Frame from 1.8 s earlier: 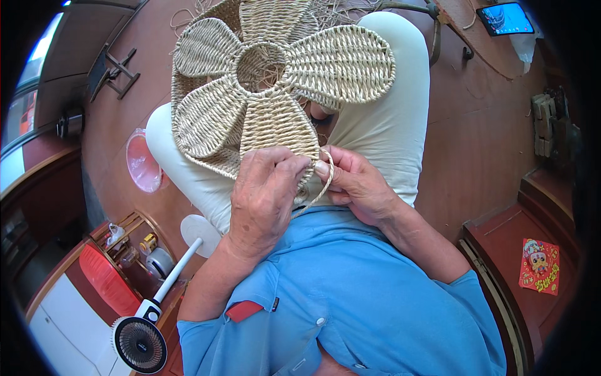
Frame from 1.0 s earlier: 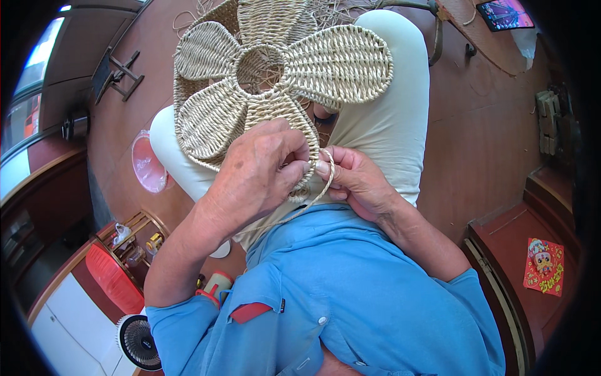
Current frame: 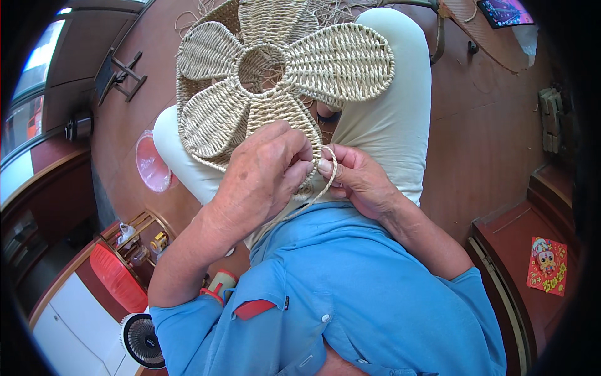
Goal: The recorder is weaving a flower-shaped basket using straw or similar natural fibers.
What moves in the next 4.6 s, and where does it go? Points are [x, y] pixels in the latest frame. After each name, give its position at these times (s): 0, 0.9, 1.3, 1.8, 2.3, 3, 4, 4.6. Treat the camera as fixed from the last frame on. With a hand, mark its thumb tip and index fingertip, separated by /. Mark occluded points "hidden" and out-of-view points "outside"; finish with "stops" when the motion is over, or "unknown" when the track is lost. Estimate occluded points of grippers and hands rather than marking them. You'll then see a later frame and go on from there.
flower-shaped woven straw basket: [265, 84] [266, 82] [252, 86] stops
long twisted straw cord: [322, 193] [320, 192] [274, 222] [190, 160] [244, 157] [312, 116] [262, 122] [274, 118]
left hand: [306, 170]/[301, 159] [281, 165]/[286, 152] [245, 180]/[237, 162] [70, 203]/[74, 199] [79, 260]/[85, 261] [109, 147]/[121, 142] [235, 138]/[240, 122] [224, 142]/[223, 131]
right hand: [319, 161]/[314, 163] [308, 168]/[319, 167] [338, 182]/[320, 131] [319, 104]/[299, 95] [465, 36]/[452, 31] unknown

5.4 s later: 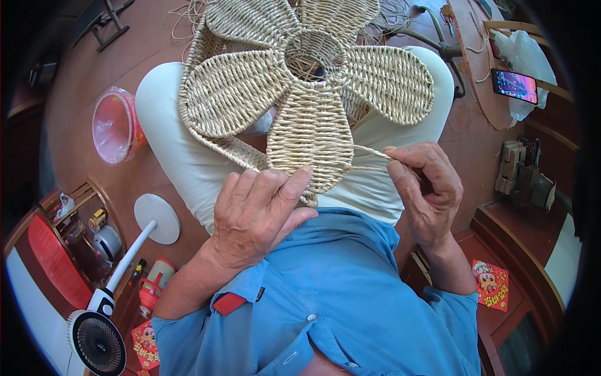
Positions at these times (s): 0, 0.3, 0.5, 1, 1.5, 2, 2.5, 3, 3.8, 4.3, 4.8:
long twisted straw cord: [374, 152] [370, 161] [364, 174] [373, 171] [368, 168] [368, 165] [410, 163] [410, 152] stops
left hand: [304, 212]/[309, 168] [303, 212]/[308, 170] [305, 211]/[308, 172] [306, 212]/[310, 173] [306, 211]/[309, 172] [308, 211]/[311, 168] [298, 187]/[293, 159] [281, 173]/[291, 132] [273, 177]/[288, 136] [280, 175]/[297, 143] [282, 169]/[299, 143]
right hand: [390, 166]/[390, 154] [381, 173]/[389, 161] [370, 183]/[378, 175] [358, 192]/[364, 188] [345, 193]/[352, 194] [340, 191]/[348, 192] [340, 185]/[348, 184] [336, 173]/[346, 176] [315, 192]/[299, 173] stops

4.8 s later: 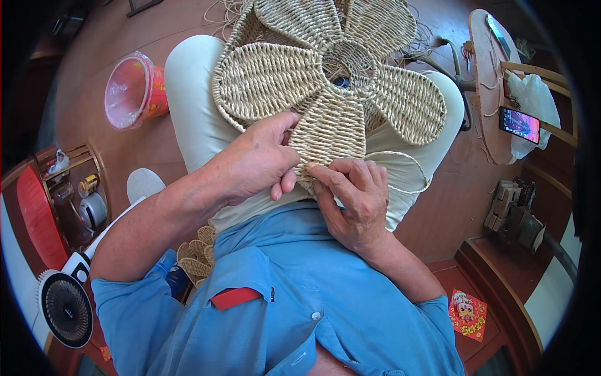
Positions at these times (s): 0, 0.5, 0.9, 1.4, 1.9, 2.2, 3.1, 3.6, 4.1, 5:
flower-shaped woven straw basket: [342, 81] [342, 81] [341, 81] [328, 75] [346, 76] stops
long twisted straw cord: [419, 164] [420, 165] [421, 167] [422, 164] [416, 183] [206, 154] [193, 147] [276, 152] [184, 156] [280, 148]
left hand: [297, 158]/[316, 138] [293, 161]/[312, 143] [288, 160]/[309, 147] [268, 157]/[286, 125] [157, 111]/[171, 124] [45, 137]/[51, 135] [51, 144]/[50, 151] [219, 152]/[222, 149] [99, 124]/[93, 122] [263, 146]/[254, 143]
right hand: [322, 186]/[313, 167] [318, 180]/[314, 167] [315, 176]/[314, 164] [300, 167]/[307, 159] [389, 148]/[387, 136] [412, 203]/[404, 197] [355, 173]/[345, 167] [358, 173]/[349, 171] [355, 175]/[346, 168] [312, 175]/[308, 147]

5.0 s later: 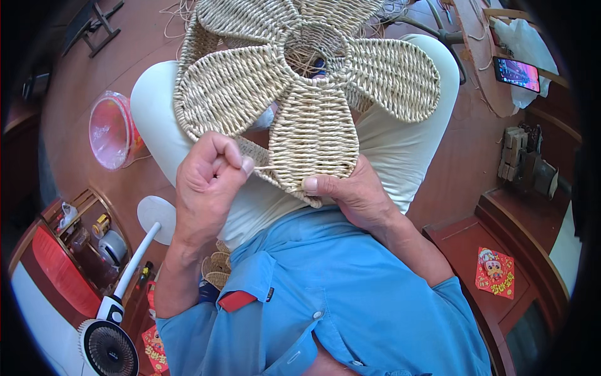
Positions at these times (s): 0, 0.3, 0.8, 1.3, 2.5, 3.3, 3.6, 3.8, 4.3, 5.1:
long twisted straw cord: [263, 168] [265, 166] [265, 165] hidden [216, 179] stops
left hand: [249, 162]/[239, 163] [248, 167]/[247, 158] [251, 166]/[248, 161] [272, 175]/[275, 162] [288, 169]/[290, 163] [293, 170]/[298, 161] [293, 169]/[297, 162] [291, 172]/[297, 163] [325, 175]/[337, 163] [318, 185]/[340, 162]
right hand: [306, 181]/[297, 149] [320, 187]/[305, 152] [348, 180]/[325, 137] [332, 178]/[320, 135] [328, 180]/[317, 131] [352, 163]/[350, 132] [352, 162]/[353, 135] [352, 166]/[353, 137] [353, 169]/[351, 138] [349, 169]/[346, 140]

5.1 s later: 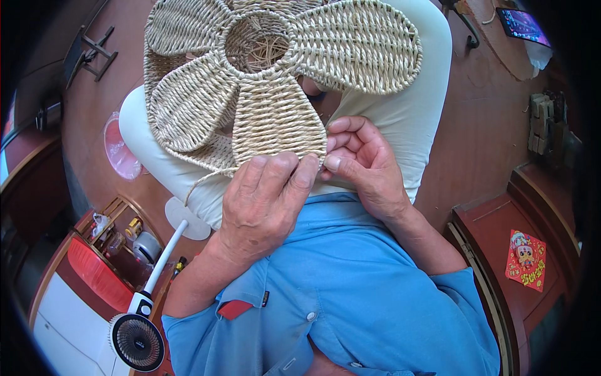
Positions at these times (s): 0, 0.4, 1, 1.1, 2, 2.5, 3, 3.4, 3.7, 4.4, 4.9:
left hand: [297, 180]/[313, 153] [296, 178]/[315, 155] [262, 161]/[262, 147] [263, 159]/[263, 146] [279, 156]/[284, 143] [300, 160]/[304, 150] [297, 170]/[312, 149] [291, 173]/[306, 151] [279, 170]/[296, 150] [278, 161]/[288, 144] [257, 159]/[260, 144]
right hand: [331, 158]/[328, 125] [327, 158]/[330, 122] [332, 152]/[332, 117] [331, 151]/[334, 118] [336, 148]/[347, 145] [354, 135]/[356, 109] [339, 143]/[343, 119] [330, 156]/[329, 114] [313, 151]/[311, 115] [316, 158]/[311, 108] [324, 163]/[323, 128]

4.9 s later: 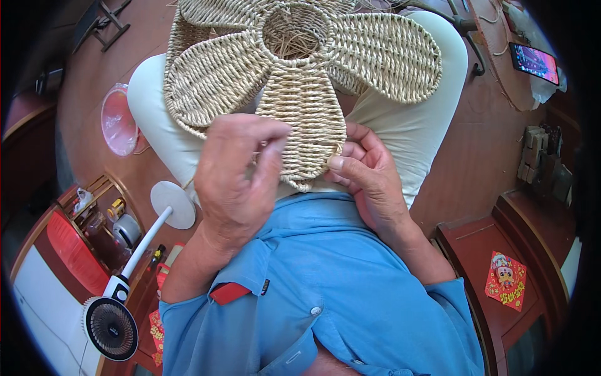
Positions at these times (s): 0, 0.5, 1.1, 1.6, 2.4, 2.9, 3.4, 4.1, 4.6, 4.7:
left hand: [274, 145]/[282, 128] [301, 160]/[308, 150] [302, 163]/[313, 150] [306, 163]/[318, 148] [319, 150]/[318, 145] [321, 153]/[320, 144] [296, 145]/[298, 134] [266, 150]/[268, 137] [302, 156]/[308, 145] [291, 154]/[296, 139]
right hand: [335, 160]/[336, 127] [335, 157]/[337, 130] [333, 157]/[338, 127] [335, 154]/[340, 127] [334, 155]/[342, 130] [334, 160]/[337, 128] [338, 157]/[341, 123] [354, 147]/[357, 144] [348, 143]/[342, 143] [350, 142]/[342, 143]

